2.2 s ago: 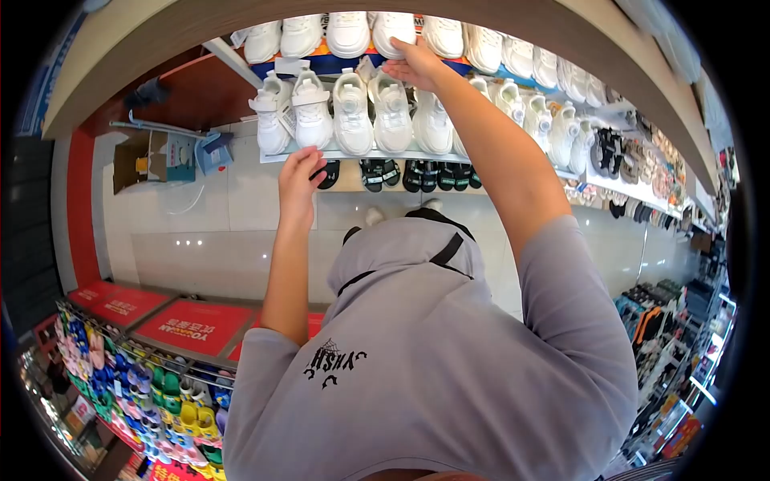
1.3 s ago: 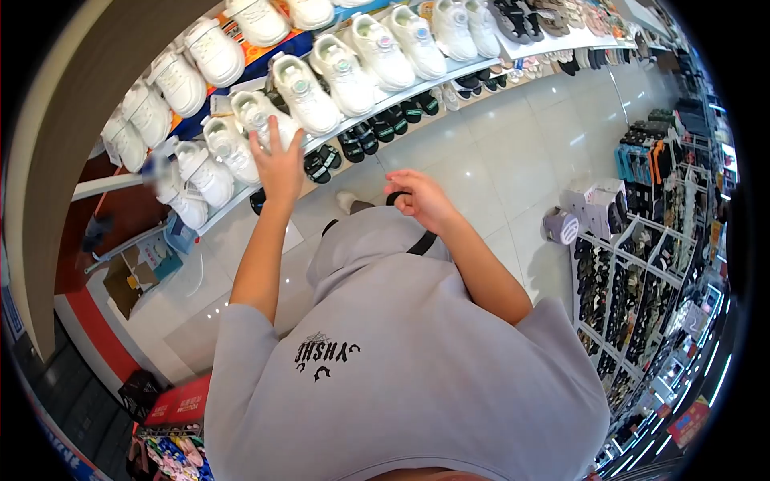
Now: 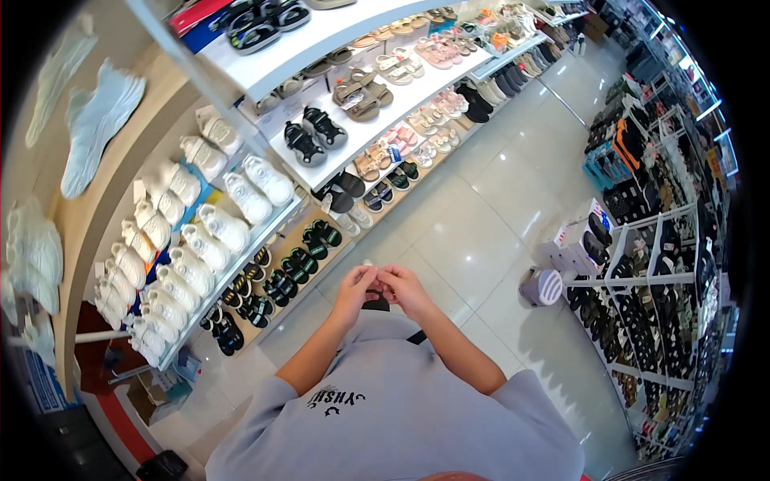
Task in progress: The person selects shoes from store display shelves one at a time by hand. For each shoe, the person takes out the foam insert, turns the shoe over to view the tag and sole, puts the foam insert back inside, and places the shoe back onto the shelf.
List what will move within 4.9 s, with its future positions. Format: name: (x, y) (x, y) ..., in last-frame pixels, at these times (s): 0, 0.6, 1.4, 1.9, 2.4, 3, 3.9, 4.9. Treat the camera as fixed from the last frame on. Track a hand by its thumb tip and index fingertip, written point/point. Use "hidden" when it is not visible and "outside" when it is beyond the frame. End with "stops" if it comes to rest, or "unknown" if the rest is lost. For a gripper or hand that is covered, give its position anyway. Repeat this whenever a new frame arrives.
left hand: (373, 269)/(376, 272) (429, 131)/(428, 134) (559, 83)/(557, 85) (568, 57)/(568, 59) (606, 62)/(605, 64) (602, 44)/(602, 46) (612, 37)/(611, 38) (611, 28)/(610, 29)
right hand: (381, 271)/(379, 278) (432, 136)/(431, 146) (563, 82)/(562, 88) (573, 58)/(573, 62) (606, 63)/(605, 63) (604, 45)/(604, 47) (612, 38)/(612, 39) (611, 28)/(611, 27)

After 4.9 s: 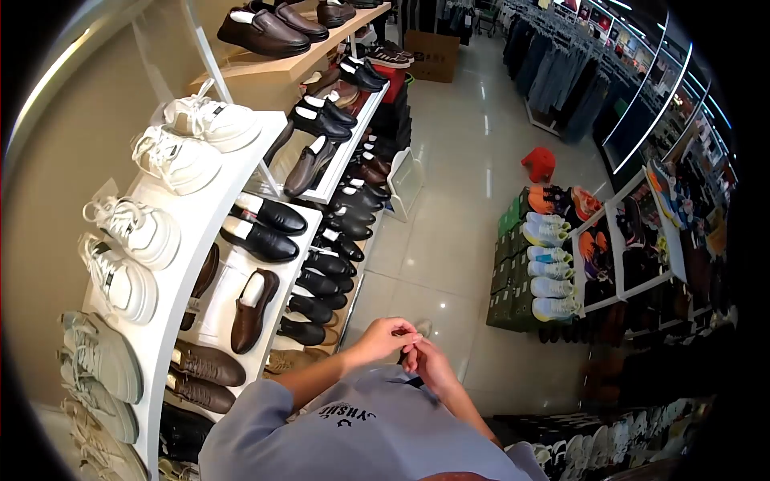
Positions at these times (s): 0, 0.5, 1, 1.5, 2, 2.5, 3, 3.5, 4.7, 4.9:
black leather slip-on shoe: hidden outside outside outside outside outside (433, 53) (453, 123) (379, 192) (385, 214)
left hand: (416, 338)/(415, 337) (429, 165)/(428, 168) (405, 71)/(402, 69) (379, 16)/(372, 3) (366, 18)/(358, 7) (368, 19)/(361, 6) (440, 51)/(417, 52) (458, 116)/(437, 135) (380, 185)/(371, 229) (388, 209)/(388, 255)
right hand: (418, 339)/(408, 350) (433, 165)/(431, 176) (414, 82)/(411, 89) (389, 2)/outside outside outside (452, 54)/(435, 59) (469, 115)/(436, 100) (361, 169)/(355, 177) (366, 195)/(359, 207)

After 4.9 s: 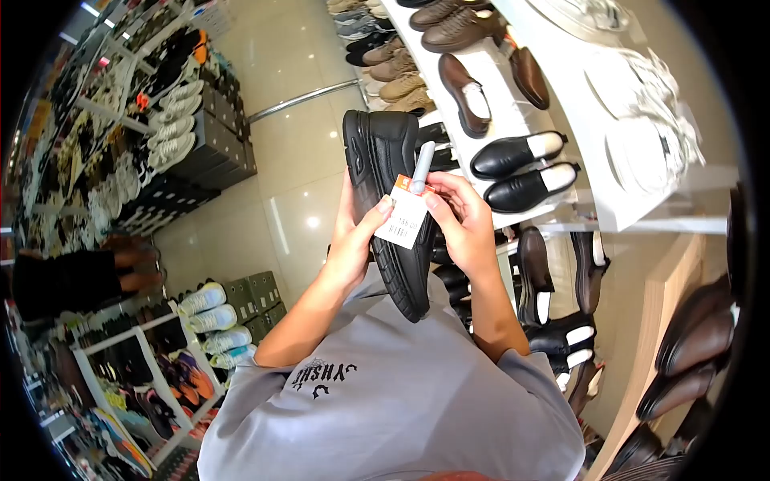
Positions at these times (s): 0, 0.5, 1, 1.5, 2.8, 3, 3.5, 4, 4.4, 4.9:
black leather slip-on shoe: (390, 207) (279, 147) (194, 99) (224, 33) outside outside outside outside outside outside
white oblong foam insert: hidden (271, 93) hidden hidden outside outside outside outside outside outside
left hand: (386, 205)/(357, 171) (244, 135)/(291, 116) (172, 95)/(197, 80) (212, 29)/(213, 22) outside outside outside outside outside outside
right hand: (427, 197)/(425, 180) (312, 121)/(299, 105) (200, 82)/(211, 67) (232, 23)/(239, 17) outside outside outside outside outside outside

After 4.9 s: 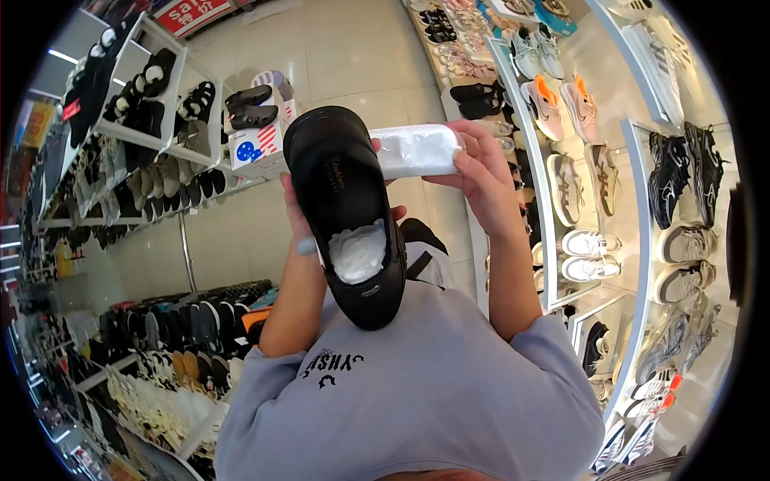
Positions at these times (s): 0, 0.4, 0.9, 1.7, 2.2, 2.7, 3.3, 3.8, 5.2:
black leather slip-on shoe: (346, 216) (356, 94) outside outside outside outside outside outside outside
white oblong foam insert: (411, 152) (409, 46) outside outside hidden hidden hidden hidden outside
white tapered toe stuffing: (357, 253) (365, 124) (406, 10) outside outside outside outside outside outside
left hand: (273, 169)/(358, 136) (294, 58)/(359, 45) outside outside outside outside outside outside outside
right hand: (459, 148)/(446, 125) (438, 41)/(435, 30) outside outside outside outside outside outside outside

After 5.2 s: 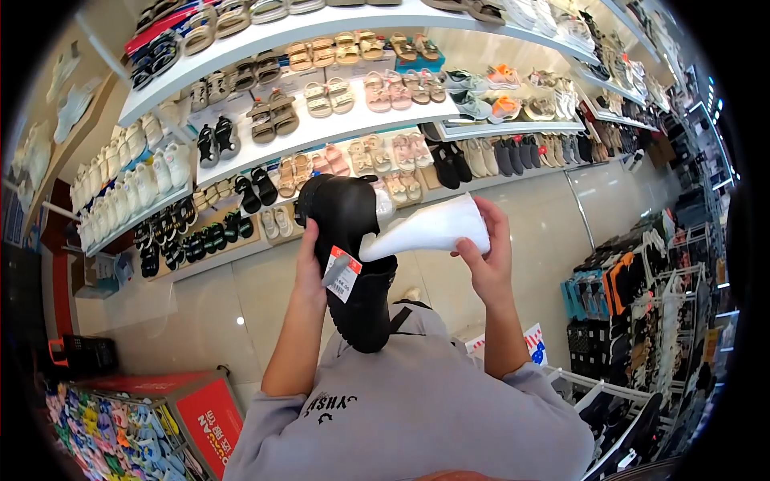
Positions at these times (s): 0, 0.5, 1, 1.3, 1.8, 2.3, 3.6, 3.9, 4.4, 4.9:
black leather slip-on shoe: (351, 259) (446, 194) (555, 156) (582, 168) (597, 148) (588, 122) (614, 132) (639, 150) (655, 168) (660, 155)
white oblong foam insert: (381, 200) (487, 139) (583, 137) (592, 133) (603, 129) (611, 126) (633, 145) (650, 160) (665, 177) (670, 160)
white tapered toe stuffing: (433, 228) (541, 173) (619, 182) (630, 179) (615, 157) (600, 119) (620, 143) (644, 163) (660, 179) hidden
left hand: (308, 220)/(335, 211) (385, 152)/(436, 130) (545, 121)/(545, 121) (584, 139)/(579, 147) (599, 124)/(601, 138) (585, 93)/(595, 109) (614, 116)/(616, 127) (641, 138)/(639, 146) (657, 158)/(655, 164) (659, 144)/(657, 149)
right hand: (457, 240)/(475, 200) (571, 180)/(568, 167) (632, 209)/(652, 193) (625, 199)/(646, 182) (614, 162)/(615, 150) (601, 125)/(601, 118) (634, 147)/(647, 155) (648, 160)/(655, 162) (665, 175)/(666, 176) (670, 158)/(674, 162)

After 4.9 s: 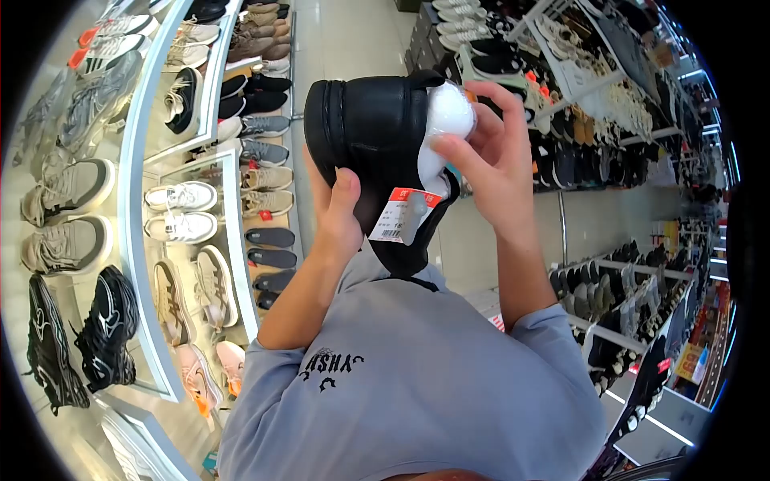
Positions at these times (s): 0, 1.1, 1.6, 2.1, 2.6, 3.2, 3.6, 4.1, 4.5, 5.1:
black leather slip-on shoe: (385, 168) outside outside outside outside outside outside outside outside outside
white oblong foam insert: (445, 130) outside outside outside outside outside outside outside outside outside
left hand: (338, 165)/(342, 122) outside outside outside outside outside outside outside outside outside
right hand: (438, 139)/(462, 91) outside outside outside outside outside outside outside outside outside

